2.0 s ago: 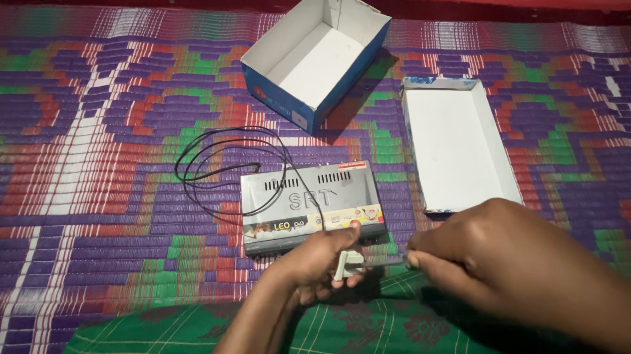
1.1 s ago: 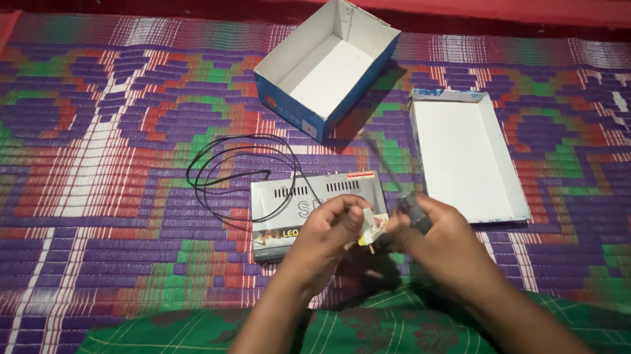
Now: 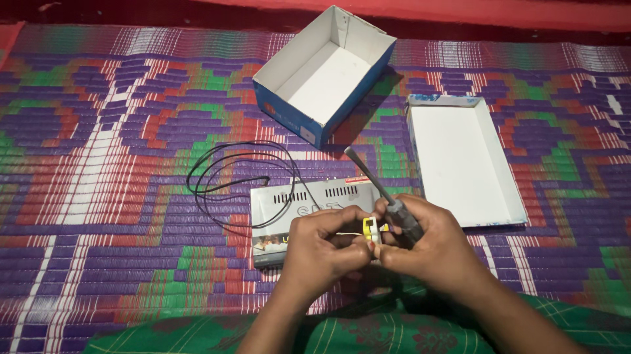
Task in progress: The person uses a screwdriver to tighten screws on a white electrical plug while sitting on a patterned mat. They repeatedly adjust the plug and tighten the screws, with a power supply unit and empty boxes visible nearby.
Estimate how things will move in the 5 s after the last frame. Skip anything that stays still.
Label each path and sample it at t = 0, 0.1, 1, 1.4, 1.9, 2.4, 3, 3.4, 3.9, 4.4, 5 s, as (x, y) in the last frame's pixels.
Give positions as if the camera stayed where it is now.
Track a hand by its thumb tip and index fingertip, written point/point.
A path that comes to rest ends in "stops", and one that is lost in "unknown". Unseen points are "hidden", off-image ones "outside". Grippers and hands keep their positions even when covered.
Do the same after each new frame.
white electrical plug: (372, 230) (372, 230) (377, 224) (372, 230) (370, 235) (370, 233) (364, 233) (365, 233) (374, 216) (375, 219) (372, 228)
gray-handled screwdriver: (393, 205) (394, 204) (411, 190) (404, 198) (393, 199) (392, 197) (415, 194) (406, 223) (419, 196) (413, 199) (410, 201)
left hand: (370, 240)/(375, 217) (368, 242)/(372, 219) (374, 239)/(375, 214) (370, 246)/(372, 227) (366, 247)/(364, 226) (362, 240)/(363, 221) (356, 232)/(363, 218) (357, 228)/(364, 219) (369, 231)/(364, 203) (374, 241)/(369, 207) (372, 246)/(369, 217)
right hand: (375, 252)/(374, 221) (375, 250)/(374, 217) (387, 235)/(399, 218) (380, 240)/(376, 219) (380, 250)/(376, 227) (379, 249)/(373, 226) (388, 250)/(377, 201) (376, 257)/(387, 234) (385, 233)/(409, 223) (385, 238)/(380, 207) (383, 247)/(379, 212)

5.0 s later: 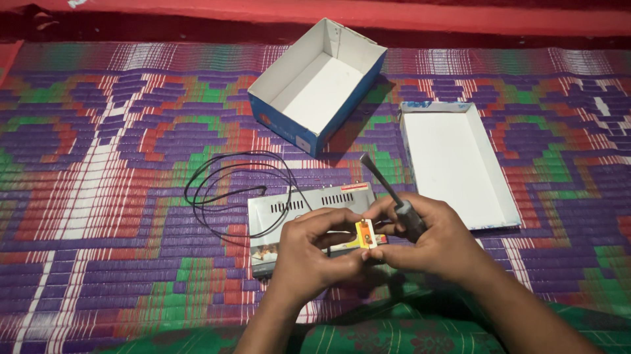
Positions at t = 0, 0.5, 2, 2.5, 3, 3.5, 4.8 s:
white electrical plug: (366, 234) (364, 242) (310, 226) (324, 229) (326, 229) (325, 226) (327, 233)
gray-handled screwdriver: (402, 206) (397, 205) (399, 226) (403, 240) (398, 248) (394, 252) (402, 219)
left hand: (365, 252)/(362, 224) (365, 261)/(360, 230) (288, 213)/(322, 205) (306, 216)/(330, 214) (308, 215)/(334, 220) (308, 214)/(324, 220) (312, 216)/(332, 222)
right hand: (377, 253)/(372, 218) (375, 262)/(391, 233) (394, 246)/(412, 244) (402, 256)/(395, 231) (398, 262)/(392, 237) (398, 274)/(399, 244) (435, 223)/(432, 206)

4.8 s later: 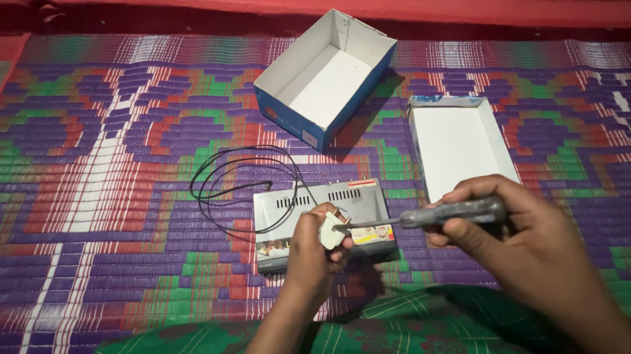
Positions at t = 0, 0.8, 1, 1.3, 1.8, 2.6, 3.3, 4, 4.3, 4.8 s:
white electrical plug: (333, 231) (343, 239) (345, 240) (344, 240) (349, 247) (355, 262) (342, 238) (344, 241) (343, 241) (339, 223)
gray-handled screwdriver: (412, 219) (419, 217) (420, 216) (417, 217) (417, 218) (405, 235) (424, 230) (420, 232) (421, 239) (433, 244)
left hand: (318, 214)/(338, 220) (327, 217)/(348, 234) (331, 218)/(349, 237) (327, 222)/(350, 234) (340, 227)/(354, 231) (352, 234)/(372, 260) (330, 216)/(351, 223) (333, 218)/(353, 224) (336, 219)/(349, 225) (350, 217)/(350, 216)
right hand: (447, 224)/(444, 206) (463, 202)/(454, 199) (460, 200)/(455, 198) (452, 203)/(456, 206) (448, 199)/(446, 205) (423, 235)/(430, 213) (461, 229)/(456, 213) (460, 223)/(450, 217) (439, 241)/(441, 233) (443, 261)/(428, 230)

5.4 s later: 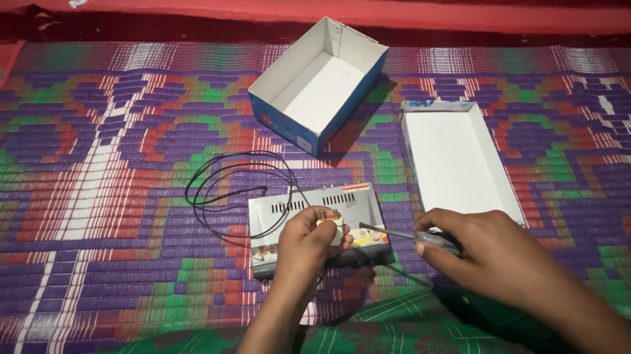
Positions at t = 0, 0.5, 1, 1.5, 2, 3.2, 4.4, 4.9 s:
white electrical plug: (331, 230) (341, 216) (342, 217) (350, 222) (354, 231) (353, 230) (344, 232) (343, 234)
gray-handled screwdriver: (421, 237) (423, 222) (424, 234) (416, 240) (418, 241) (420, 240) (418, 247) (414, 248)
left hand: (333, 224)/(338, 219) (337, 222)/(341, 201) (342, 227)/(341, 209) (337, 216)/(349, 214) (346, 219)/(343, 218) (335, 213)/(345, 215) (325, 202)/(343, 214) (328, 202)/(346, 218)
right hand: (415, 250)/(418, 224) (420, 226)/(422, 221) (418, 245)/(422, 223) (416, 254)/(402, 223) (435, 264)/(417, 238) (426, 257)/(406, 231) (420, 259)/(408, 241) (419, 260)/(409, 245)

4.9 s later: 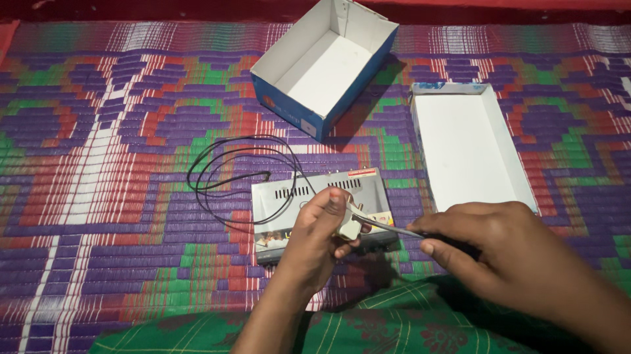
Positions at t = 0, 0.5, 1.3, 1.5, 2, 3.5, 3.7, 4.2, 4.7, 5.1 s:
white electrical plug: (350, 222) (350, 218) (340, 221) (338, 224) (342, 227) (334, 229) (333, 225) (338, 230) (336, 220) (333, 218)
gray-handled screwdriver: (424, 237) (423, 235) (423, 241) (421, 241) (415, 249) (396, 242) (400, 240) (411, 239) (407, 245) (403, 235)
left hand: (335, 189)/(353, 206) (335, 186)/(354, 205) (317, 184)/(347, 213) (315, 184)/(348, 217) (316, 186)/(346, 222) (319, 185)/(344, 223) (316, 182)/(342, 222) (322, 188)/(345, 225) (314, 185)/(342, 207) (313, 184)/(338, 202)
right hand: (429, 249)/(418, 233) (425, 249)/(418, 230) (420, 255)/(415, 231) (422, 253)/(415, 232) (419, 260)/(404, 240) (414, 263)/(397, 238) (412, 256)/(396, 232) (417, 249)/(402, 231) (415, 268)/(393, 230) (405, 248)/(392, 223)

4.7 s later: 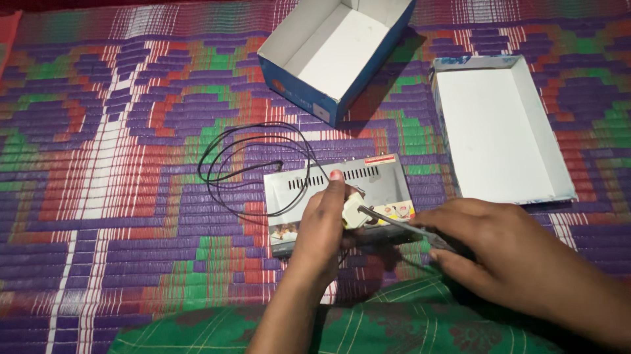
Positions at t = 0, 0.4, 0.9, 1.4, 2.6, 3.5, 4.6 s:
white electrical plug: (355, 210) (351, 208) (347, 207) (351, 218) (361, 244) (362, 256) (361, 231)
gray-handled screwdriver: (432, 237) (427, 227) (442, 227) (444, 232) (441, 250) (425, 252) (406, 225)
left hand: (331, 174)/(361, 196) (330, 174)/(356, 191) (323, 171)/(354, 196) (325, 174)/(360, 212) (345, 185)/(371, 234) (356, 199)/(372, 238) (339, 183)/(373, 217)
right hand: (440, 261)/(416, 221) (430, 241)/(415, 213) (439, 245)/(438, 213) (440, 245)/(439, 220) (435, 261)/(432, 248) (447, 273)/(434, 251) (376, 266)/(377, 210)

